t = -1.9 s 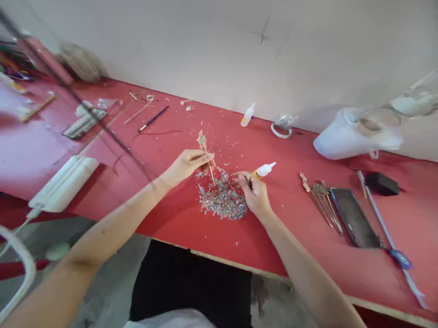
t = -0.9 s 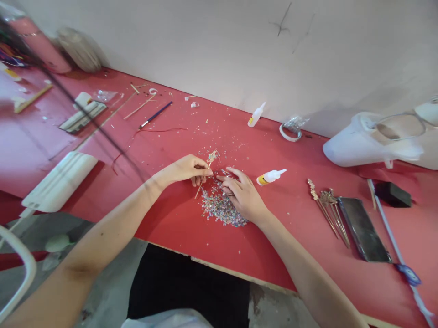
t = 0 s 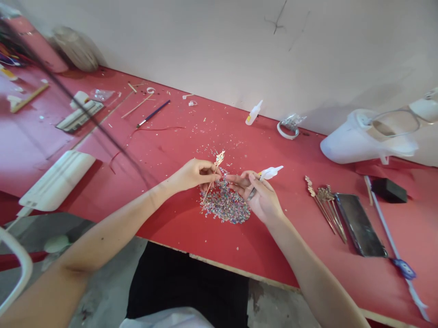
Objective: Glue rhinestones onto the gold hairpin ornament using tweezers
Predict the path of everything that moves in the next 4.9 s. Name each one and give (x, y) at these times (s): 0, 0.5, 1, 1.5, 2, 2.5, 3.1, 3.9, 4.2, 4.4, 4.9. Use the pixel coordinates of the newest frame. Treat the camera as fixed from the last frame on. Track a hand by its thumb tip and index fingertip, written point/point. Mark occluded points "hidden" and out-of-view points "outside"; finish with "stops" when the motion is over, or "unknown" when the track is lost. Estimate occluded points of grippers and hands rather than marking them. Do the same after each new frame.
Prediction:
gold hairpin with ornament: (214, 174) (215, 178) (216, 185) (216, 187) (216, 187) (207, 187) (210, 194) stops
dark metal tweezers: (252, 190) (251, 190) (255, 191) (258, 189) (257, 189) (273, 184) (261, 187) (264, 197) stops
left hand: (222, 179)/(219, 180) (223, 180)/(224, 179) (225, 188)/(228, 179) (225, 190)/(228, 181) (225, 190)/(228, 181) (220, 187)/(228, 187) (217, 197)/(227, 201) (219, 198)/(225, 204) stops
right hand: (250, 173)/(244, 178) (251, 174)/(244, 180) (255, 172)/(249, 178) (256, 171)/(250, 178) (256, 172)/(250, 178) (265, 174)/(259, 180) (255, 176)/(248, 184) (253, 189)/(245, 193) (252, 189)/(244, 194) (252, 190)/(243, 194) (250, 193)/(242, 195)

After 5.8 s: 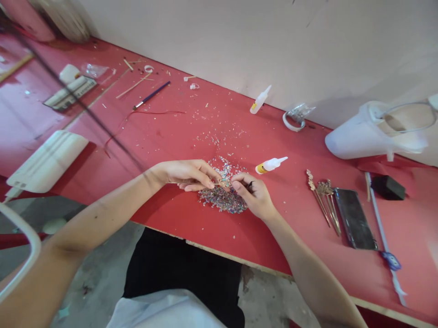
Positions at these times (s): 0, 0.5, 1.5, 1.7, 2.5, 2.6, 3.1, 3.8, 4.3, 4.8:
left hand: (215, 188)/(224, 192) (225, 182)/(219, 188) (223, 172)/(220, 178) stops
right hand: (233, 183)/(231, 187) (233, 183)/(231, 184) (235, 179)/(233, 176) stops

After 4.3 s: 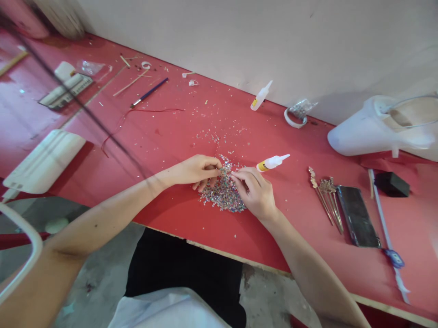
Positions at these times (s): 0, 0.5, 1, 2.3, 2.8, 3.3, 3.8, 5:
gold hairpin with ornament: (211, 178) (211, 178) (210, 178) (204, 185) stops
left hand: (222, 172)/(219, 178) (221, 172)/(219, 178) (221, 172)/(219, 178) (225, 179)/(223, 180) stops
right hand: (235, 179)/(232, 176) (236, 179)/(232, 176) (236, 179)/(232, 176) (236, 177)/(235, 183) (236, 180)/(238, 188) stops

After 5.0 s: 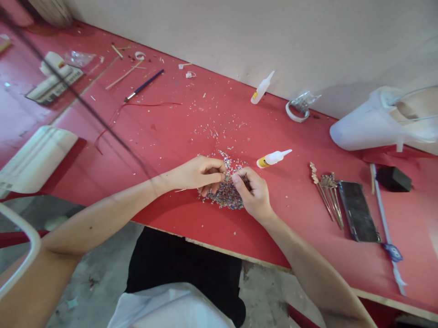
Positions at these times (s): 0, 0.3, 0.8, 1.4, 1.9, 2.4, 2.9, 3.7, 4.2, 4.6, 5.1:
gold hairpin with ornament: (205, 183) (205, 183) (205, 184) (203, 185) (204, 184) (208, 178) (212, 171) (215, 154) (216, 157) (216, 158) (214, 153)
dark metal tweezers: (246, 182) (246, 182) (247, 182) (246, 183) (246, 183) (245, 183) (256, 169) (242, 178) (242, 178) (242, 177) (254, 170)
left hand: (224, 178)/(221, 182) (224, 177)/(221, 182) (225, 178)/(223, 181) (225, 178)/(221, 182) (223, 178)/(221, 181) (220, 164)/(225, 169) (216, 153)/(216, 158) (229, 166)/(220, 178) (231, 170)/(221, 182) (231, 172)/(220, 183) (229, 166)/(219, 179)
right hand: (233, 176)/(238, 185) (233, 177)/(237, 186) (233, 176)/(238, 186) (232, 177)/(236, 186) (232, 177)/(237, 187) (232, 177)/(234, 186) (247, 167)/(248, 176) (233, 182)/(232, 186) (234, 180)/(234, 185) (233, 179)/(235, 186) (246, 172)/(241, 174)

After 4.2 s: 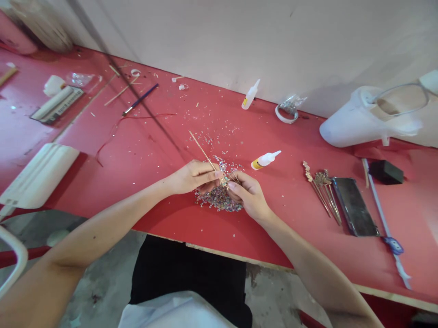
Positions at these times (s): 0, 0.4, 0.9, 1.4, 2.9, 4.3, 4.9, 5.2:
gold hairpin with ornament: (210, 162) (211, 163) (208, 159) (205, 154) (229, 147) (196, 138) (203, 143) (203, 142)
dark metal tweezers: (236, 180) (236, 180) (246, 172) (252, 175) (253, 170) (236, 169) (226, 175) (225, 175)
left hand: (224, 174)/(216, 186) (224, 175)/(216, 187) (222, 170)/(214, 183) (219, 162)/(212, 174) (213, 155)/(214, 161) (197, 139)/(196, 149) (205, 144)/(201, 155) (205, 145)/(202, 155)
right hand: (228, 182)/(229, 188) (227, 182)/(230, 189) (239, 175)/(235, 177) (237, 174)/(239, 179) (241, 169)/(242, 174) (229, 168)/(226, 163) (222, 175)/(219, 176) (221, 176)/(219, 177)

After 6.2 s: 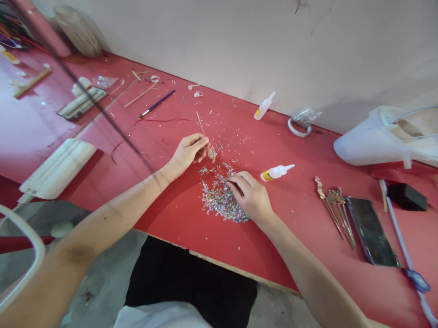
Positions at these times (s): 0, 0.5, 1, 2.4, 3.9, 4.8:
gold hairpin with ornament: (206, 139) (207, 141) (208, 141) (210, 143) (219, 155) (222, 157)
dark metal tweezers: (235, 184) (236, 185) (241, 187) (237, 191) (245, 186) (244, 187)
left hand: (208, 139)/(207, 148) (210, 141)/(208, 152) (210, 143)/(209, 153) (212, 144)/(210, 154) (223, 160)/(219, 170) (226, 164)/(221, 172)
right hand: (230, 183)/(227, 182) (232, 185)/(230, 184) (236, 186)/(233, 186) (233, 190)/(230, 190) (240, 187)/(238, 183) (239, 188)/(236, 185)

